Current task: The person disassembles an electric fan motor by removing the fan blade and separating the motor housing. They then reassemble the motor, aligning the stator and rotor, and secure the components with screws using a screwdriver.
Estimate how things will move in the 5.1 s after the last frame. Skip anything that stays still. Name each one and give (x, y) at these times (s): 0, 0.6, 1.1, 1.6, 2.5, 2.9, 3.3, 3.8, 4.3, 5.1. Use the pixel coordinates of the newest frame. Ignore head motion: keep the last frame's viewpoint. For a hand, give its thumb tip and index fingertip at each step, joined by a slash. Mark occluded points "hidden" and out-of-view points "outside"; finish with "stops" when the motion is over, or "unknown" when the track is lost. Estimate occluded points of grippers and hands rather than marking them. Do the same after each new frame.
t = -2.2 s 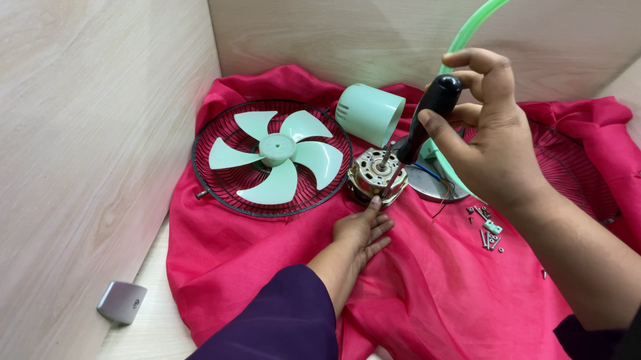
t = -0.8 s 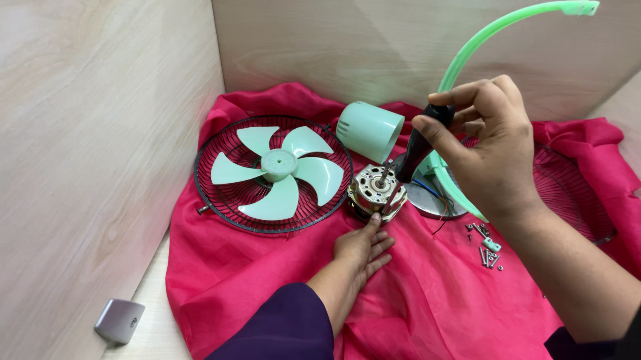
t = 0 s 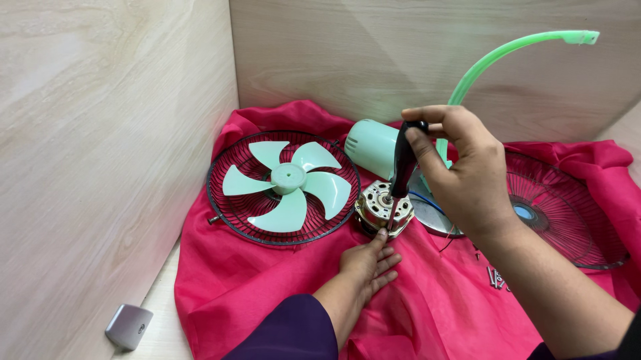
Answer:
black-handled screwdriver: (403, 173) (411, 177) (403, 180) (407, 176) (408, 178) (410, 178) (408, 176) (407, 178) (418, 188) (412, 179)
right hand: (413, 134)/(411, 121) (405, 140)/(417, 123) (404, 145)/(409, 121) (406, 138)/(416, 123) (406, 149)/(421, 127) (406, 142)/(424, 125) (415, 140)/(420, 124) (410, 140)/(415, 127) (418, 148)/(424, 134) (424, 144)/(422, 123)

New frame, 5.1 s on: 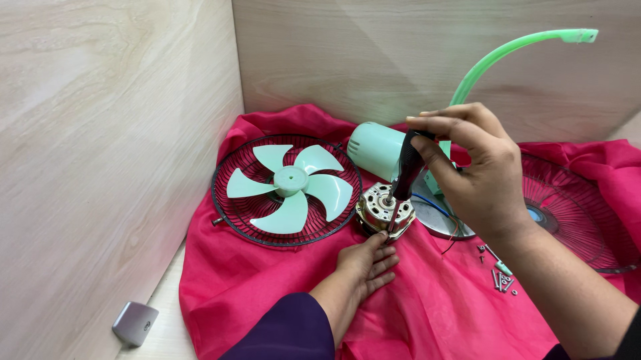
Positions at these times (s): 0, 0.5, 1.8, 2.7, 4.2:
right hand: (416, 143)/(415, 122) (399, 137)/(401, 121) (422, 144)/(412, 123) (428, 141)/(418, 125) (424, 143)/(427, 124)

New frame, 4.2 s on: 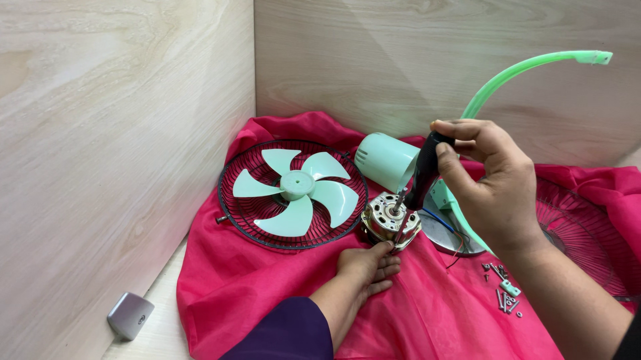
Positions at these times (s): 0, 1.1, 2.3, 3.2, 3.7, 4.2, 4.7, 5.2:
black-handled screwdriver: (422, 184) (411, 193) (424, 189) (421, 186) (424, 185) (421, 185) (421, 188) (415, 187)
right hand: (438, 150)/(442, 132) (405, 159)/(413, 143) (422, 153)/(434, 135) (427, 155)/(432, 126) (442, 151)/(444, 120) (445, 152)/(443, 134) (441, 147)/(438, 135) (418, 153)/(427, 137)

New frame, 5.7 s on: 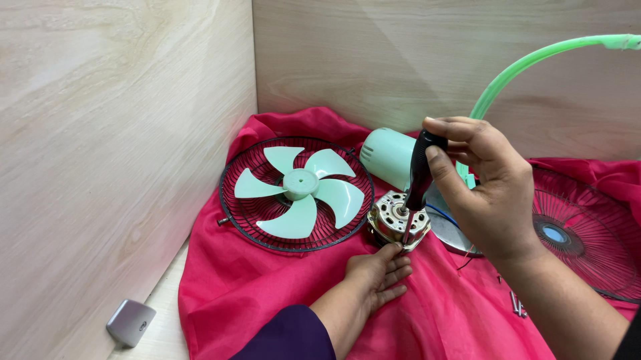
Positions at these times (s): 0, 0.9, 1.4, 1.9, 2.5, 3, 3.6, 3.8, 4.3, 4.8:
black-handled screwdriver: (419, 183) (427, 182) (427, 185) (428, 186) (427, 187) (431, 188) (432, 192) (437, 190) (438, 190) (428, 190)
right hand: (430, 153)/(430, 124) (432, 141)/(440, 122) (435, 152)/(445, 127) (449, 150)/(449, 128) (447, 153)/(446, 131) (460, 149)/(465, 137) (452, 149)/(456, 134) (445, 145)/(464, 138) (449, 144)/(467, 135) (438, 149)/(452, 132)

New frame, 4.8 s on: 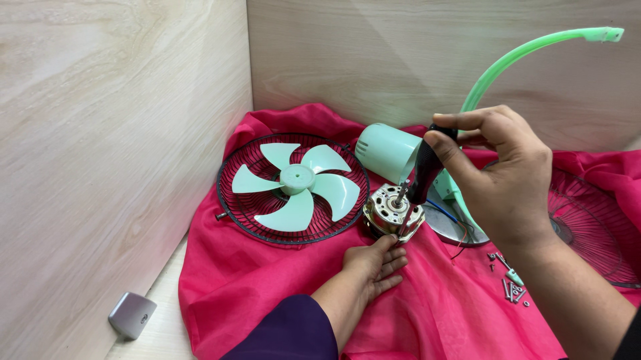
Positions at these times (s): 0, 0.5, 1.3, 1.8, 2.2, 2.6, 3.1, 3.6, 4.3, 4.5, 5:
black-handled screwdriver: (423, 178) (421, 178) (424, 178) (422, 180) (416, 182) (447, 179) (437, 184) (436, 191) (424, 179) stops
right hand: (432, 138)/(445, 122) (441, 139)/(441, 125) (428, 137)/(443, 121) (421, 140)/(435, 122) (422, 141)/(425, 125) (446, 156)/(437, 146) (439, 162)/(454, 132) (438, 164)/(453, 133) (453, 143)/(444, 121) (429, 143)/(435, 119) (435, 139)/(442, 123)

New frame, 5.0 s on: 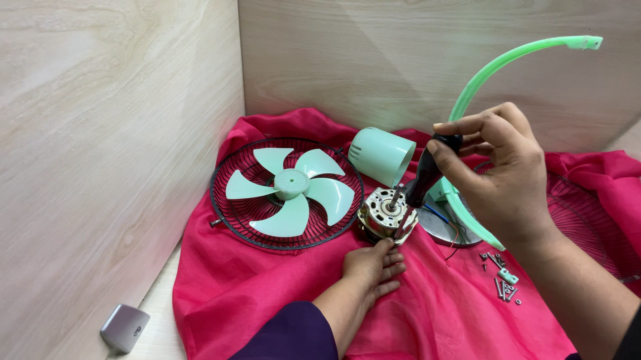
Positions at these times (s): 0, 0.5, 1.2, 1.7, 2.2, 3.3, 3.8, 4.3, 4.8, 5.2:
black-handled screwdriver: (423, 182) (424, 183) (438, 186) (422, 184) (418, 187) (421, 186) (424, 187) (428, 185) (427, 181) (499, 206)
right hand: (434, 145)/(440, 129) (434, 148)/(439, 127) (458, 144)/(463, 131) (431, 159)/(436, 129) (426, 155)/(430, 129) (427, 151)/(436, 132) (435, 149)/(444, 131) (438, 148)/(448, 128) (425, 189)/(450, 122) (511, 205)/(578, 183)

